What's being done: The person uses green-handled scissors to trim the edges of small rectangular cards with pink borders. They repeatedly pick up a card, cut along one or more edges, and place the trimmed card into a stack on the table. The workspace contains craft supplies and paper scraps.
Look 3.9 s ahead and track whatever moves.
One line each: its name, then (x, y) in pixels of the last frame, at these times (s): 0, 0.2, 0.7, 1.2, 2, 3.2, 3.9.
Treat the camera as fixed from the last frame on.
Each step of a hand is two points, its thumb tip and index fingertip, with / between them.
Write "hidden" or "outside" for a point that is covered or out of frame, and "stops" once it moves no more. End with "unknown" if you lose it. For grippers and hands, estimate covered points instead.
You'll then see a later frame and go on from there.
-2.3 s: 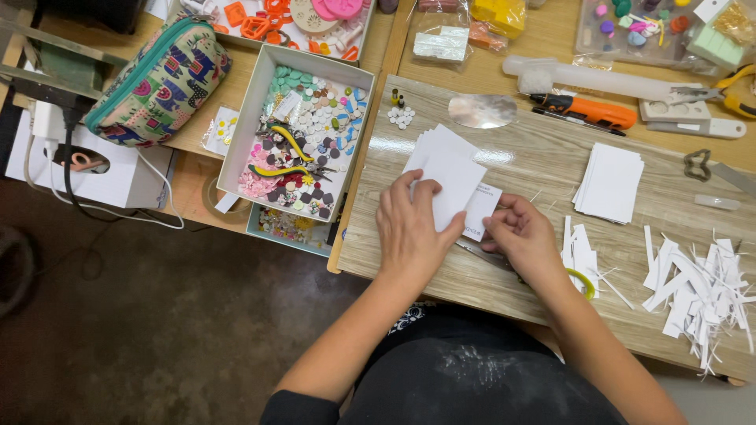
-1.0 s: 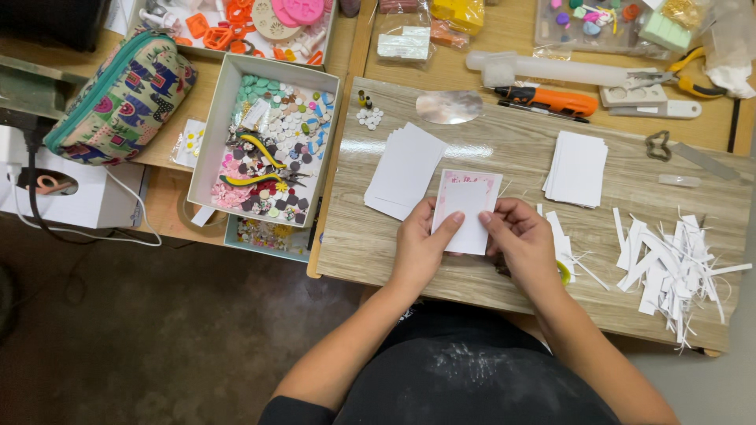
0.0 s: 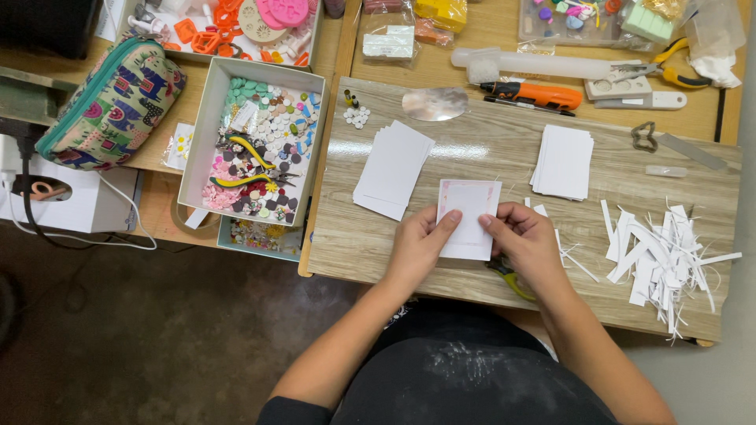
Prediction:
green-handled scissors: (501, 268) (501, 268) (501, 268) (517, 274) (564, 279) (539, 286) (538, 286)
pink-bordered card: (469, 211) (466, 239) (470, 216) (477, 215) (479, 181) (489, 209) (487, 210)
small white card with black print: (465, 226) (465, 248) (468, 220) (472, 219) (473, 185) (484, 213) (482, 214)
left hand: (462, 206)/(461, 221) (465, 240)/(455, 205) (461, 222)/(452, 202) (472, 222)/(457, 206) (479, 184)/(459, 183) (489, 214)/(471, 211) (487, 215)/(469, 212)
right hand: (483, 219)/(484, 220) (477, 239)/(482, 240) (527, 251)/(526, 240) (521, 280)/(526, 262) (554, 310)/(559, 297) (530, 312)/(526, 295) (528, 315)/(524, 297)

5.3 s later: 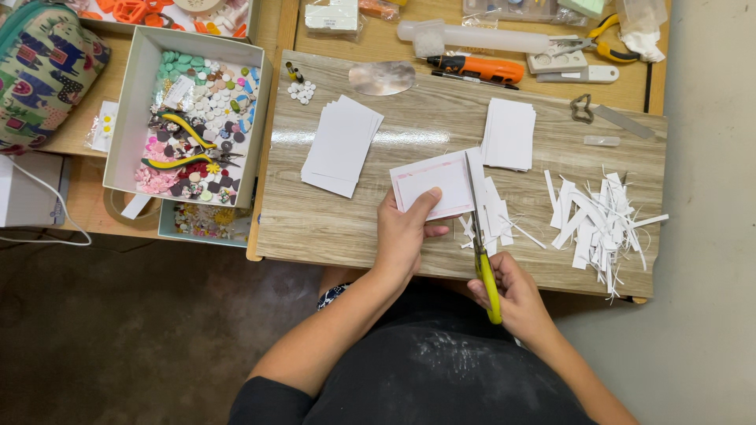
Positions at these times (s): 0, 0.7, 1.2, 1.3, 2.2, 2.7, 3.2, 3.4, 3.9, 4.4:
green-handled scissors: (483, 251) (484, 249) (504, 233) (511, 218) (495, 215) (483, 268) stops
pink-bordered card: (437, 184) (441, 195) (452, 211) (455, 229) (442, 195) (434, 186) (440, 191) stops
small white card with black print: (432, 189) (441, 200) (451, 214) (453, 231) (442, 199) (434, 189) (439, 194) stops
left hand: (438, 188)/(424, 188) (447, 197)/(435, 195) (455, 215)/(442, 205) (452, 236)/(446, 218) (446, 197)/(437, 197) (432, 185)/(431, 179) (436, 191)/(435, 186) stops
right hand: (473, 282)/(483, 278) (472, 278)/(482, 276) (491, 258)/(500, 254) (483, 252)/(501, 233) (473, 239)/(483, 228) (484, 299)/(481, 283) (482, 298)/(479, 282) (483, 297)/(481, 284) (477, 298)/(481, 290) (476, 298)/(482, 293)

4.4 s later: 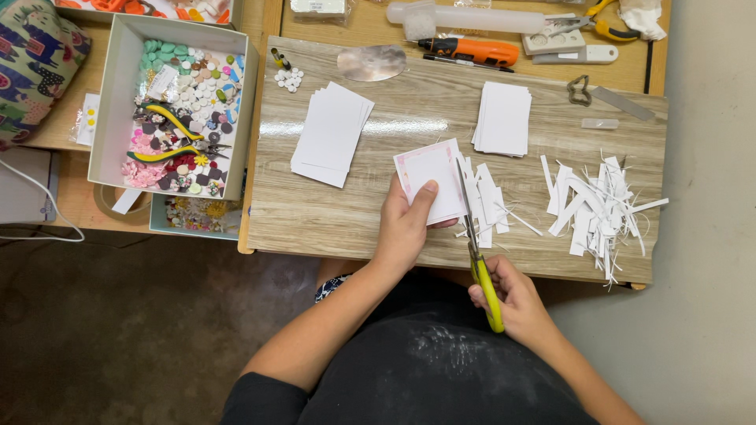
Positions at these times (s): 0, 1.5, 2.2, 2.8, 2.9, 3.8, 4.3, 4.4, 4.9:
green-handled scissors: (477, 254) (482, 248) (486, 233) (487, 179) (486, 180) (487, 208) (476, 248) stops
pink-bordered card: (432, 181) (448, 200) (438, 197) (436, 229) (436, 225) (428, 176) (421, 161) (424, 162) (427, 168)
small white card with black print: (432, 184) (448, 203) (438, 201) (435, 230) (435, 226) (425, 176) (419, 161) (421, 162) (425, 168)
left hand: (429, 180)/(427, 176) (451, 198)/(443, 185) (441, 197)/(433, 181) (437, 230)/(426, 224) (434, 229)/(422, 220) (434, 179)/(428, 172) (425, 158)/(423, 149) (431, 158)/(424, 151) (438, 162)/(432, 151)
right hand: (471, 287)/(477, 282) (472, 277)/(479, 277) (479, 259)/(483, 263) (458, 225)/(473, 199) (459, 227)/(473, 201) (469, 235)/(479, 219) (469, 282)/(472, 261) stops

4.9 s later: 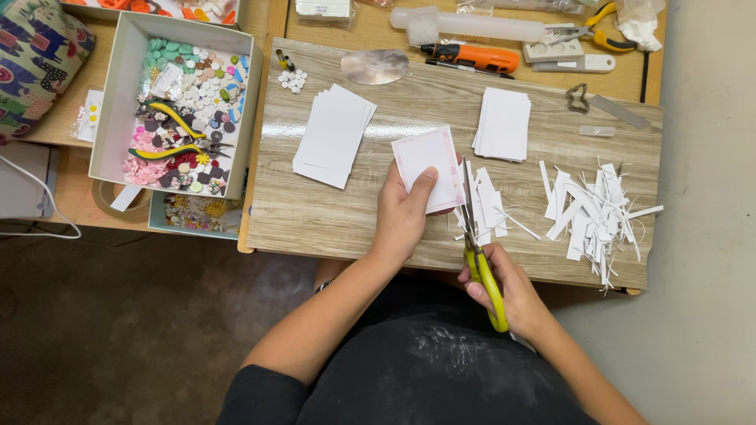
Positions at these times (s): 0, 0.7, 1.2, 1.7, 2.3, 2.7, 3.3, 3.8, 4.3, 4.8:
green-handled scissors: (475, 251) (475, 253) (475, 252) (476, 250) (475, 250) (475, 251) (475, 246) (476, 245) (476, 246) (498, 218)
pink-bordered card: (429, 170) (429, 173) (429, 172) (429, 174) (428, 176) (429, 178) (442, 200) (441, 201) (440, 200) (441, 227)
small white card with black print: (426, 170) (427, 173) (427, 172) (427, 174) (427, 176) (428, 178) (440, 200) (440, 201) (439, 200) (440, 227)
left hand: (440, 164)/(434, 154) (438, 170)/(433, 156) (434, 171)/(428, 159) (436, 172)/(430, 160) (434, 176)/(432, 162) (435, 176)/(433, 162) (444, 197)/(440, 187) (444, 198)/(441, 189) (443, 197)/(440, 183) (443, 231)/(442, 213)
right hand: (466, 282)/(470, 266) (465, 280)/(469, 268) (466, 280)/(472, 272) (468, 280)/(474, 273) (463, 283)/(473, 279) (462, 283)/(477, 284) (464, 275)/(473, 270) (463, 277)/(473, 276) (467, 275)/(472, 272) (479, 248)/(492, 229)

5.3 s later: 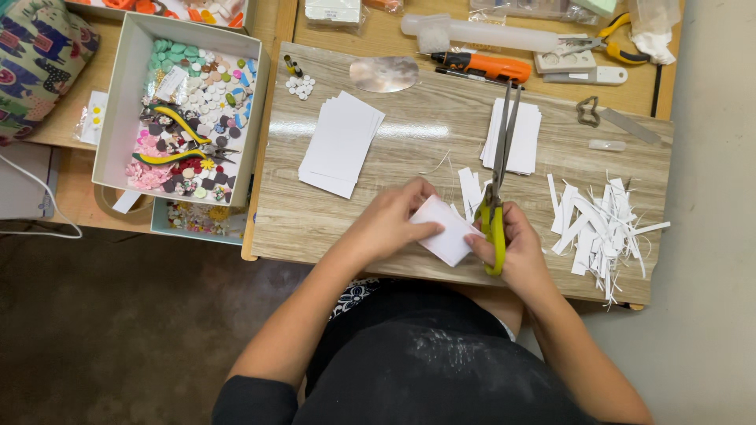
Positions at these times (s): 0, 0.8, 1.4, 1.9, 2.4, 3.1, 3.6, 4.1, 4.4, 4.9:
green-handled scissors: (494, 204) (490, 176) (466, 232) (475, 254) (482, 248) stops
pink-bordered card: (445, 230) (441, 167) (430, 170) (448, 194) (497, 241) (512, 166) (513, 139) (515, 134) (518, 134) (510, 132)
small white card with black print: (444, 230) (441, 169) (430, 173) (448, 197) (496, 243) (486, 180) (480, 140) (471, 135) (473, 142) (469, 152)
left hand: (439, 232)/(437, 201) (430, 175)/(424, 171) (421, 178)/(415, 177) (438, 204)/(432, 199) (487, 248)/(489, 209) (494, 148)/(502, 156) (472, 143)/(479, 136) (458, 139)/(466, 131) (459, 144)/(468, 137) (457, 161)/(463, 144)
right hand: (468, 240)/(485, 220) (479, 206)/(490, 205) (475, 250)/(488, 238) (485, 271)/(494, 259) (496, 264)/(507, 202) (506, 181)/(515, 169) (518, 149)/(531, 133) (521, 144)/(546, 116) (521, 146)/(558, 108) (476, 163)/(484, 143)

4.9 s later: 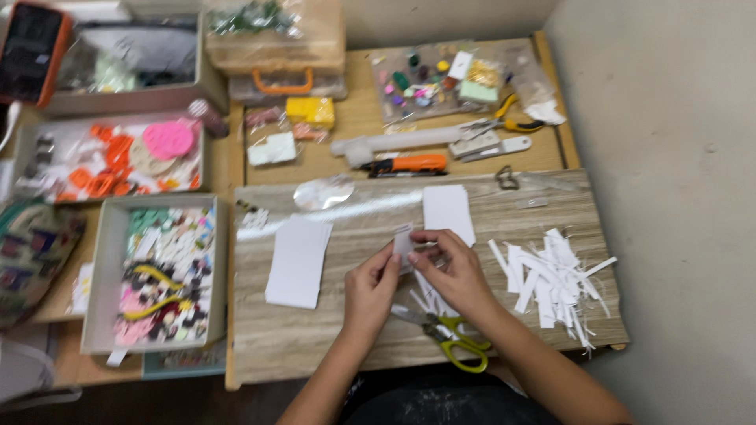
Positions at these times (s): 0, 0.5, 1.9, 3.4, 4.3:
small white card with black print: (404, 248) (350, 277) (348, 283) (334, 289) (379, 281)
pink-bordered card: (299, 261) (299, 261) (300, 256) (345, 266) (390, 267)
left hand: (395, 258)/(398, 241) (360, 305)/(339, 270) (313, 286)/(265, 265) (337, 297)/(328, 294) (376, 288)/(365, 270)
right hand: (411, 257)/(414, 237) (364, 276)/(357, 267) (357, 283)/(353, 271) (360, 294)/(343, 274) (398, 287)/(400, 267)

